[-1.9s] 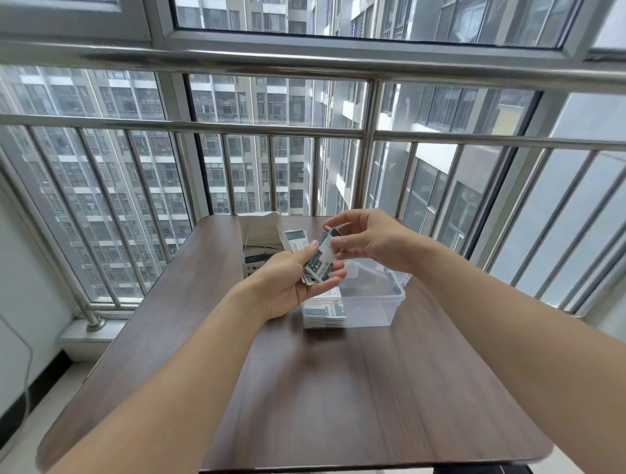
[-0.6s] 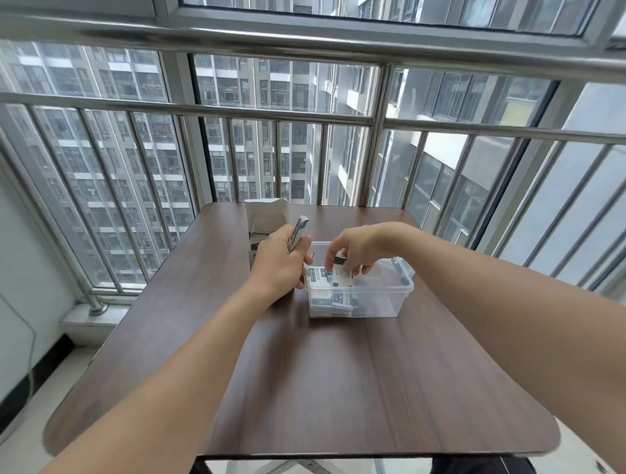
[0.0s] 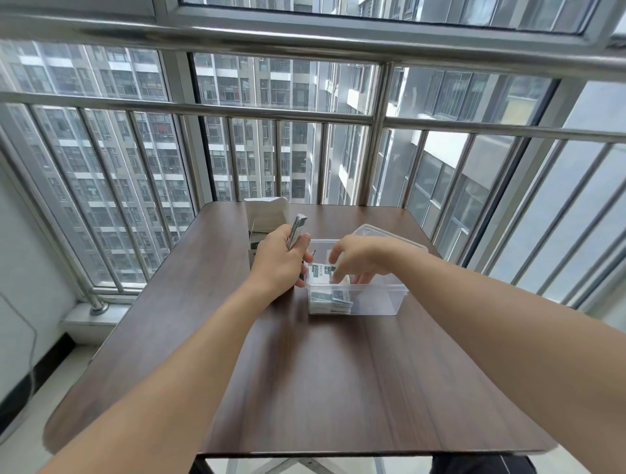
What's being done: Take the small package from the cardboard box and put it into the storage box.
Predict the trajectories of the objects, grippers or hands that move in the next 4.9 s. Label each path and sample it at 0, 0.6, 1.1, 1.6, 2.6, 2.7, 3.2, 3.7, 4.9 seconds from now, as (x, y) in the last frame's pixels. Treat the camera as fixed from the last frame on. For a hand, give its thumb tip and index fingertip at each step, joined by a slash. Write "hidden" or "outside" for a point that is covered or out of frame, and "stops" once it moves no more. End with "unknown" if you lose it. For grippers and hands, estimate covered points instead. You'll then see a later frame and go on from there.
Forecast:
green and white cardboard bandage box: (263, 234) (263, 234) (263, 234) (263, 234) (263, 234) (263, 234) (263, 234) (263, 234) (257, 258)
small stack of wrapped bandages: (296, 231) (297, 231) (300, 223) (341, 240) (365, 288) (363, 288) (359, 293) stops
left hand: (305, 233)/(306, 242) (307, 233)/(308, 244) (318, 228)/(317, 237) (338, 213)/(368, 232) (320, 267)/(322, 263) (317, 267)/(321, 262) (315, 267)/(320, 257) (262, 225)/(267, 216) (269, 248)/(251, 225)
right hand: (332, 283)/(332, 267) (332, 281)/(328, 266) (336, 238)/(329, 228) (350, 224)/(341, 221) (370, 273)/(366, 272) (368, 277)/(365, 276) (361, 284)/(360, 279) (321, 213)/(317, 211) (269, 240)/(265, 241)

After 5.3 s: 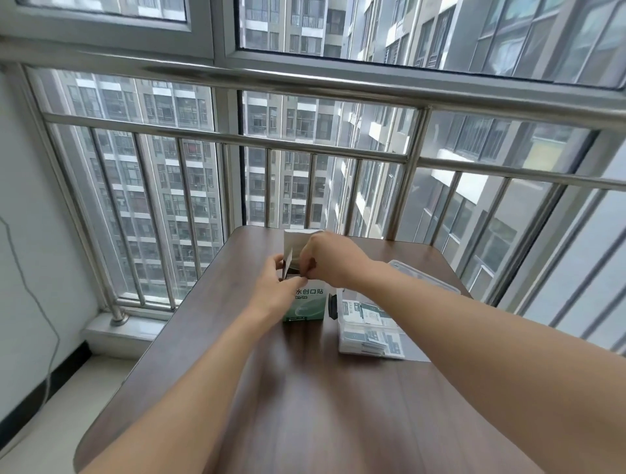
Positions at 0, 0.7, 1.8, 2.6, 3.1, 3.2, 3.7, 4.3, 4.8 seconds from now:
small stack of wrapped bandages: hidden (299, 268) (295, 247) (373, 283) (407, 288) (409, 283) (404, 267) (394, 270) (404, 318)
left hand: (302, 278)/(288, 255) (303, 276)/(288, 257) (313, 243)/(308, 248) (348, 265)/(377, 277) (405, 299)/(405, 288) (399, 285)/(394, 268) (410, 295)/(392, 262) (400, 295)/(382, 267) (381, 303)/(372, 316)
right hand: (304, 274)/(299, 277) (310, 267)/(308, 267) (308, 230)/(308, 231) (378, 274)/(379, 274) (390, 257)/(378, 244) (393, 251)/(382, 247) (385, 268)/(378, 255) (385, 267)/(378, 263) (400, 312)/(394, 308)

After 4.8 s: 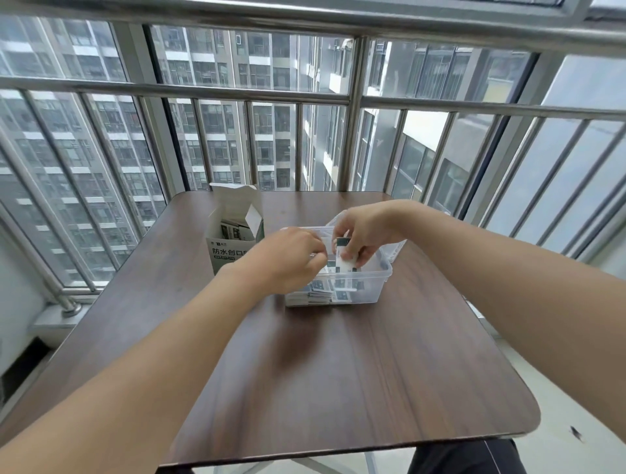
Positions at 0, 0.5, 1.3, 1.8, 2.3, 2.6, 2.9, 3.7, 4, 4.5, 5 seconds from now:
green and white cardboard bandage box: (235, 239) (235, 239) (235, 239) (235, 239) (235, 239) (231, 247) (231, 250) (240, 255) stops
small stack of wrapped bandages: (344, 264) (337, 273) (336, 277) stops
left hand: (320, 252)/(316, 266) (318, 260)/(295, 273) (320, 258)/(296, 274) (318, 256)/(296, 274) (185, 189)/(177, 164) (239, 272)/(219, 217) (235, 276)/(224, 231) (242, 276)/(233, 234) stops
right hand: (345, 259)/(340, 256) (342, 269)/(338, 266) (341, 268)/(334, 263) (335, 268)/(321, 255) (257, 185)/(252, 182) (246, 219)/(239, 218) (253, 225)/(236, 229) (244, 231)/(234, 231) (250, 227)/(239, 234) (251, 225)/(242, 233) (246, 224)/(233, 234)

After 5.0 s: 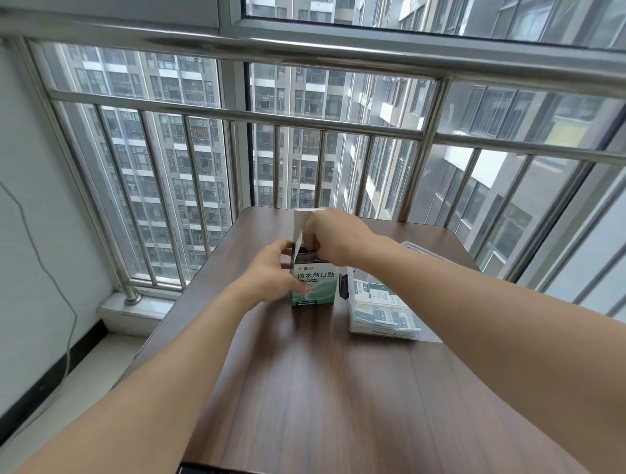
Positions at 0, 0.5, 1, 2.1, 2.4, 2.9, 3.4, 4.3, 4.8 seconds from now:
green and white cardboard bandage box: (314, 274) (313, 270) (346, 260) stops
small stack of wrapped bandages: hidden (315, 244) (352, 221) (406, 247) (399, 242) (415, 251) (411, 252) (414, 246) (415, 291)
left hand: (309, 293)/(304, 253) (307, 291)/(301, 252) (356, 195)/(358, 203) (411, 234)/(425, 250) (413, 243)/(412, 242) (441, 237)/(434, 257) (409, 257)/(418, 258) (428, 264)/(429, 257) (380, 275)/(372, 285)
right hand: (321, 246)/(308, 254) (324, 224)/(329, 229) (359, 203)/(361, 203) (400, 226)/(395, 214) (404, 238)/(403, 221) (414, 234)/(406, 230) (404, 226)/(403, 227) (405, 239)/(406, 243) (416, 285)/(410, 284)

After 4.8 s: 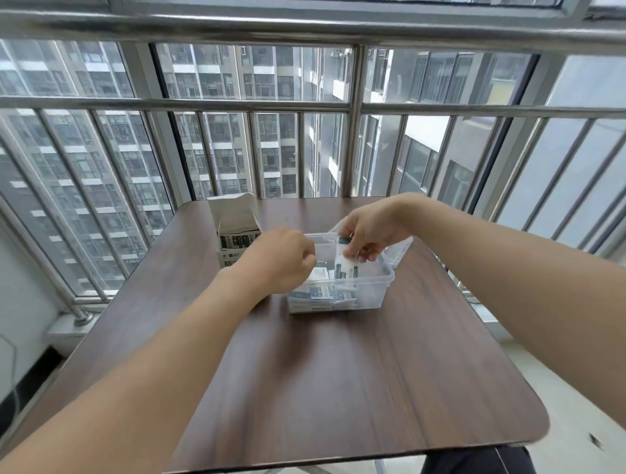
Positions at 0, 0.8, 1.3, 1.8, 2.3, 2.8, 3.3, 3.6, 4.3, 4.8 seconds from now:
green and white cardboard bandage box: (238, 238) (238, 238) (238, 238) (238, 238) (231, 257) (214, 239) (227, 245) (223, 245) (236, 253) (237, 246)
small stack of wrapped bandages: (344, 263) (343, 279) stops
small stack of wrapped bandages: hidden hidden hidden hidden hidden hidden hidden hidden (241, 230) (264, 212)
left hand: (309, 253)/(307, 264) (311, 263)/(305, 275) (309, 256)/(297, 274) (255, 203)/(262, 189) (244, 286)/(234, 241) (223, 268)/(216, 220) (235, 274)/(226, 226) (227, 274)/(221, 225) (235, 281)/(225, 239) (214, 236)/(196, 206)
right hand: (349, 257)/(344, 257) (338, 278)/(331, 267) (338, 273)/(337, 261) (303, 222)/(301, 218) (255, 222)/(247, 230) (234, 242)/(227, 233) (228, 239)/(234, 241) (237, 240)/(241, 245) (260, 206)/(255, 223) (282, 194)/(278, 195)

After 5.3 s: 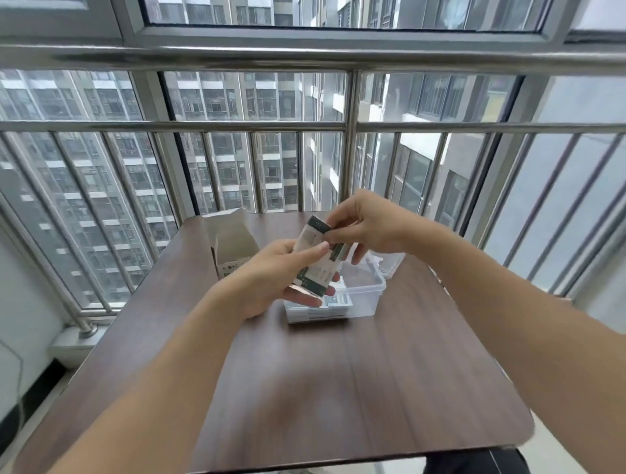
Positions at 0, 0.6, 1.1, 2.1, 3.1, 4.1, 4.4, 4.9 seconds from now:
small stack of wrapped bandages: (318, 257) (338, 282) (331, 260) (331, 220) (357, 275) (360, 295) stops
left hand: (327, 244)/(335, 258) (348, 265)/(358, 266) (361, 274)/(350, 270) (338, 238)/(328, 214) (320, 274)/(299, 287) (329, 272)/(312, 290) (329, 273)/(316, 291) (327, 267)/(314, 287)
right hand: (326, 239)/(320, 241) (349, 263)/(352, 247) (369, 239)/(353, 224) (326, 221)/(318, 214) (350, 271)/(343, 269) (356, 286)/(342, 272) (354, 287)/(340, 272) (349, 286)/(328, 259)

